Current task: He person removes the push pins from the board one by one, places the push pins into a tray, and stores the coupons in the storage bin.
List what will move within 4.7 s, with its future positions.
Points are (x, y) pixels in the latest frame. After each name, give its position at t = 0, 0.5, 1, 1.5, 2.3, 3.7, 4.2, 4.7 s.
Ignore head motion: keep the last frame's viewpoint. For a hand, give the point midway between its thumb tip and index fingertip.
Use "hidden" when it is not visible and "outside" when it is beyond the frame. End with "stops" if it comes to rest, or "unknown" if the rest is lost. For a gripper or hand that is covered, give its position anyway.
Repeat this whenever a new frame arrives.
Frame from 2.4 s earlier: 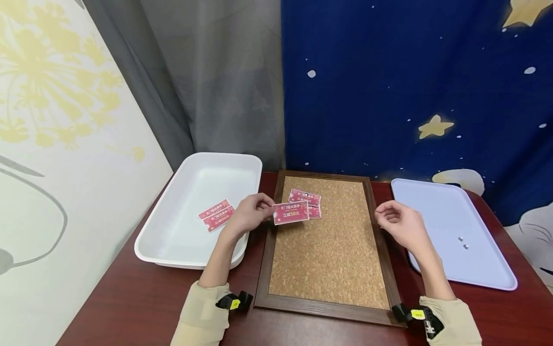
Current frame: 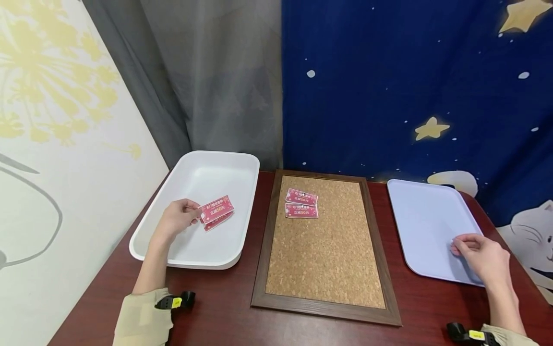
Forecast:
left hand: (194, 211) (191, 217) (190, 220) (188, 216) (198, 206) (257, 206) (270, 204) (275, 200)
right hand: (456, 241) (454, 246) (455, 247) (457, 245) (448, 233) (386, 216) (367, 211) (350, 207)

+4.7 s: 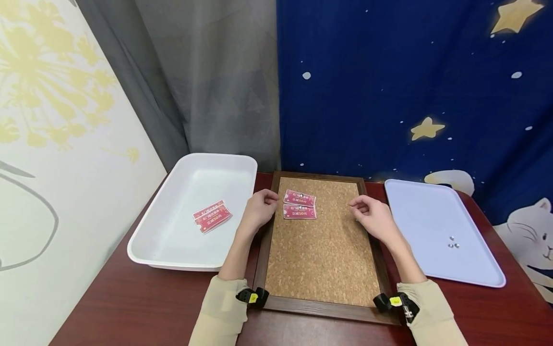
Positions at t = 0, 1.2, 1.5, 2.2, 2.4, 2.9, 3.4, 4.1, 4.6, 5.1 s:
left hand: (273, 201) (280, 209) stops
right hand: (347, 207) (304, 209) (299, 208) stops

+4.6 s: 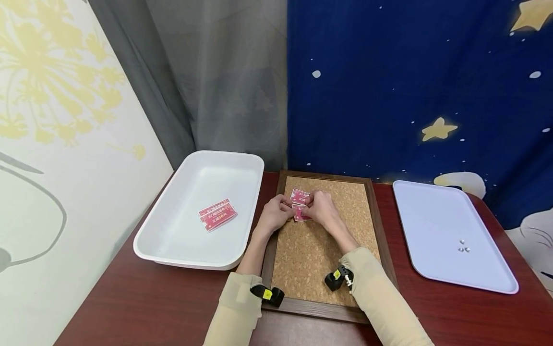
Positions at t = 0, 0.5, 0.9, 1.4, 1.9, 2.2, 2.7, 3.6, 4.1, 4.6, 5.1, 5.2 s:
red coupon: (302, 212) (302, 213) (302, 213) (303, 213) (302, 212) (304, 213) (306, 212) (308, 209) (303, 205) (290, 203) (270, 202) (265, 202)
silver push pin: (303, 210) (304, 209) (304, 209) (304, 210) (304, 210) (308, 210) (311, 210) (330, 204) (341, 203) (355, 205) (373, 209) (377, 209)
left hand: (288, 209) (287, 211) (287, 210) (287, 210) (286, 210) (287, 210) (288, 209) (286, 202) (282, 200) (267, 197) (246, 197) (242, 197)
right hand: (301, 209) (302, 209) (303, 208) (304, 208) (304, 208) (306, 207) (310, 207) (328, 204) (338, 204) (353, 205) (371, 208) (375, 209)

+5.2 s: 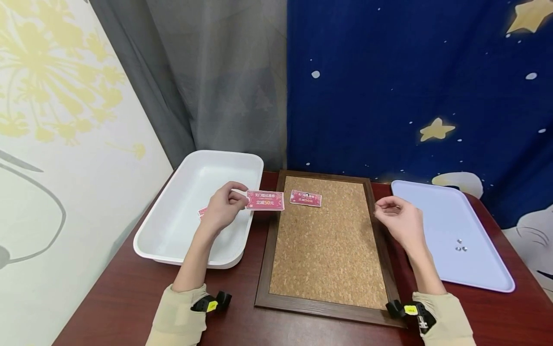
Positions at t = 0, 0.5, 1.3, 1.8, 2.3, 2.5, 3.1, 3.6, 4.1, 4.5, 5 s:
red coupon: (264, 201) (243, 203) (221, 210) (219, 212) stops
silver push pin: (376, 209) (402, 221) (448, 239) (448, 248) stops
left hand: (241, 196) (219, 199) (197, 206) (195, 211) (193, 218) (193, 220) (192, 220) (198, 215) (207, 210) (217, 208) (233, 203)
right hand: (374, 208) (402, 215) (448, 234) (449, 240) (446, 244) (446, 245) (446, 244) (449, 240) (439, 233) (433, 228) (417, 221)

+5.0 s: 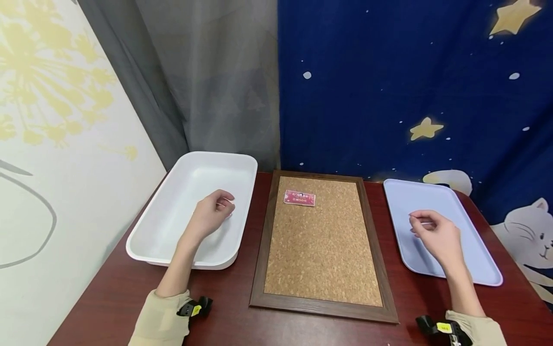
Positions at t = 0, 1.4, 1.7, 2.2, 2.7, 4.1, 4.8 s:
left hand: (227, 203) (272, 200) (278, 202) (281, 200) stops
right hand: (408, 218) (349, 204) (340, 202) (324, 202) (310, 199) (300, 196) (297, 195)

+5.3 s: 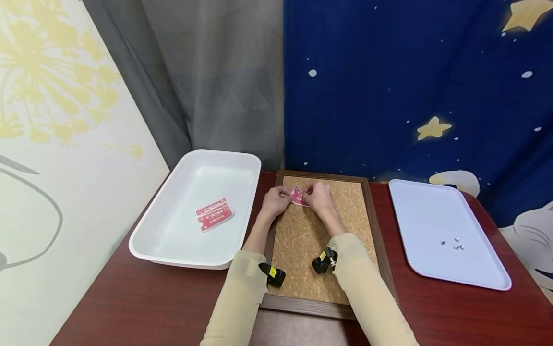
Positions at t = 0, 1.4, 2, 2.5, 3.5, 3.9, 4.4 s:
red coupon: (299, 197) (299, 197) (299, 196) (302, 199) (307, 194) (299, 190) (278, 190)
silver push pin: (303, 194) (303, 194) (303, 194) (310, 198) (337, 198) (355, 200) (377, 204)
left hand: (287, 197) (286, 198) (285, 197) (285, 198) (286, 194) (277, 191) (256, 191)
right hand: (300, 194) (299, 196) (301, 195) (307, 198) (333, 198) (351, 201) (375, 204)

